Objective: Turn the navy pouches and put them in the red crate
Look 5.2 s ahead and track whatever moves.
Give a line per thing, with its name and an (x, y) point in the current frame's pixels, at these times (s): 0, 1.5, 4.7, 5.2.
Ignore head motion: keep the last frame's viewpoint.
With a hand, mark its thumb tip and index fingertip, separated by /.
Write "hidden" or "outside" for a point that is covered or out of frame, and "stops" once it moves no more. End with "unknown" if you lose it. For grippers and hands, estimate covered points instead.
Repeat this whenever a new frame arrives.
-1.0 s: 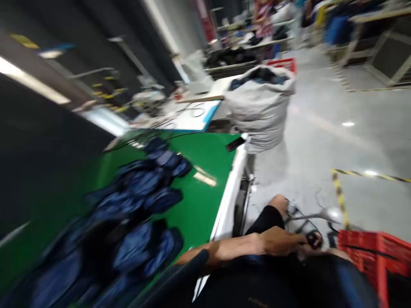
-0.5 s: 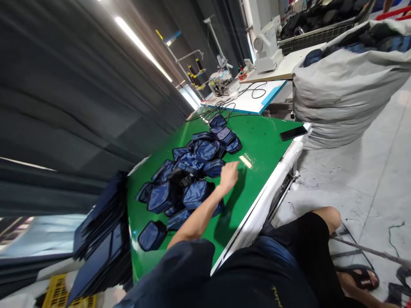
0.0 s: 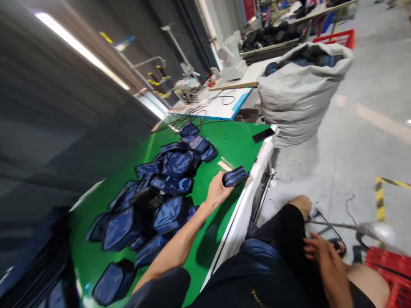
navy pouch: (235, 177) outside hidden (369, 229)
left hand: (231, 185)/(228, 178) (372, 267)/(373, 257) unknown

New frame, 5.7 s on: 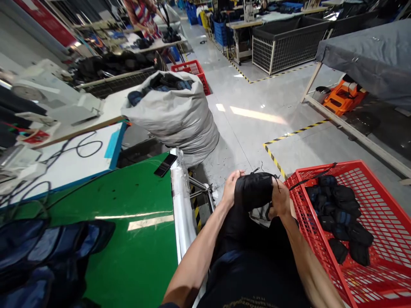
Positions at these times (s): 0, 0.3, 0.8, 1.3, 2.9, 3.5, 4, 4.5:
navy pouch: (254, 190) (255, 210) (260, 238) (261, 236) hidden hidden hidden hidden
navy pouch: hidden hidden hidden hidden outside outside outside (119, 277)
left hand: (241, 171)/(243, 175) (253, 200)/(254, 192) (254, 218)/(250, 226) unknown
right hand: (273, 179)/(268, 187) (259, 195)/(256, 195) (269, 220)/(267, 224) (278, 219)/(279, 212) unknown

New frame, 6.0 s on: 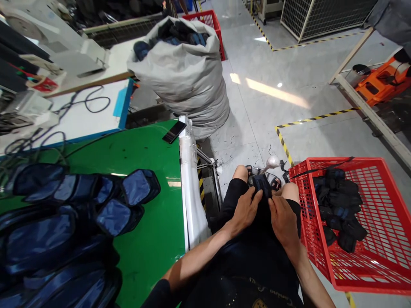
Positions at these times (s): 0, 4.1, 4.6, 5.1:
navy pouch: (261, 188) (269, 169) (270, 171) (268, 173)
left hand: (263, 191)/(257, 201) (265, 167)/(260, 172) (268, 170)/(258, 172) (262, 143)/(265, 151)
right hand: (270, 201)/(266, 201) (274, 164)/(269, 170) unknown

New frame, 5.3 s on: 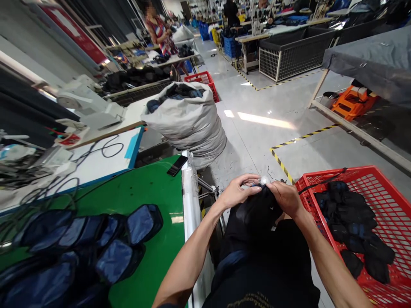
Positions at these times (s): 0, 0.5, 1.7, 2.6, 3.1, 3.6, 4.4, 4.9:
navy pouch: (258, 206) (268, 230) (279, 233) (283, 232) hidden hidden hidden hidden
navy pouch: (143, 223) (143, 223) (143, 223) (143, 223) (143, 223) (158, 218) (251, 211) (293, 215)
left hand: (259, 186)/(260, 179) (262, 208)/(264, 215) (261, 219)/(260, 231) (282, 222)/(281, 217) (218, 209)/(218, 203) (163, 219)/(164, 226) (252, 217)/(251, 228) (284, 239)/(282, 240)
right hand: (268, 187)/(267, 193) (271, 213)/(271, 214) (294, 217)/(290, 219) (294, 233)/(294, 236) unknown

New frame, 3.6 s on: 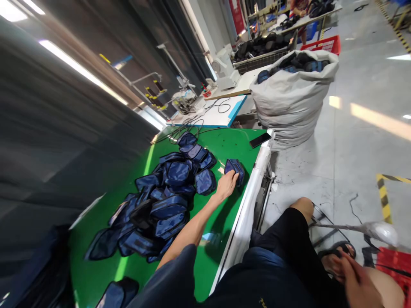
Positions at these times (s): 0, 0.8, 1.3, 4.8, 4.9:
navy pouch: (235, 172) (330, 240) outside (371, 227) (362, 236)
left hand: (238, 175)/(236, 181) (328, 248)/(317, 255) outside unknown

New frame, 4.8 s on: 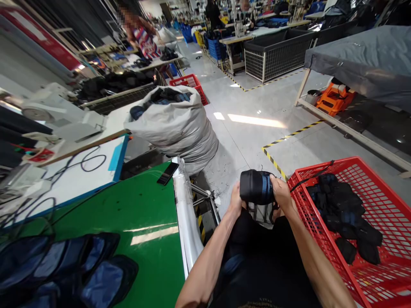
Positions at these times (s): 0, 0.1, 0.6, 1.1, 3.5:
navy pouch: (257, 187) (255, 196) (261, 227) (261, 235) hidden
navy pouch: (109, 281) (109, 281) (109, 281) (109, 281) (137, 268)
right hand: (269, 176)/(270, 188) (265, 176)/(267, 184) (261, 207)/(265, 218) (274, 224)/(269, 223) (254, 214)/(257, 215)

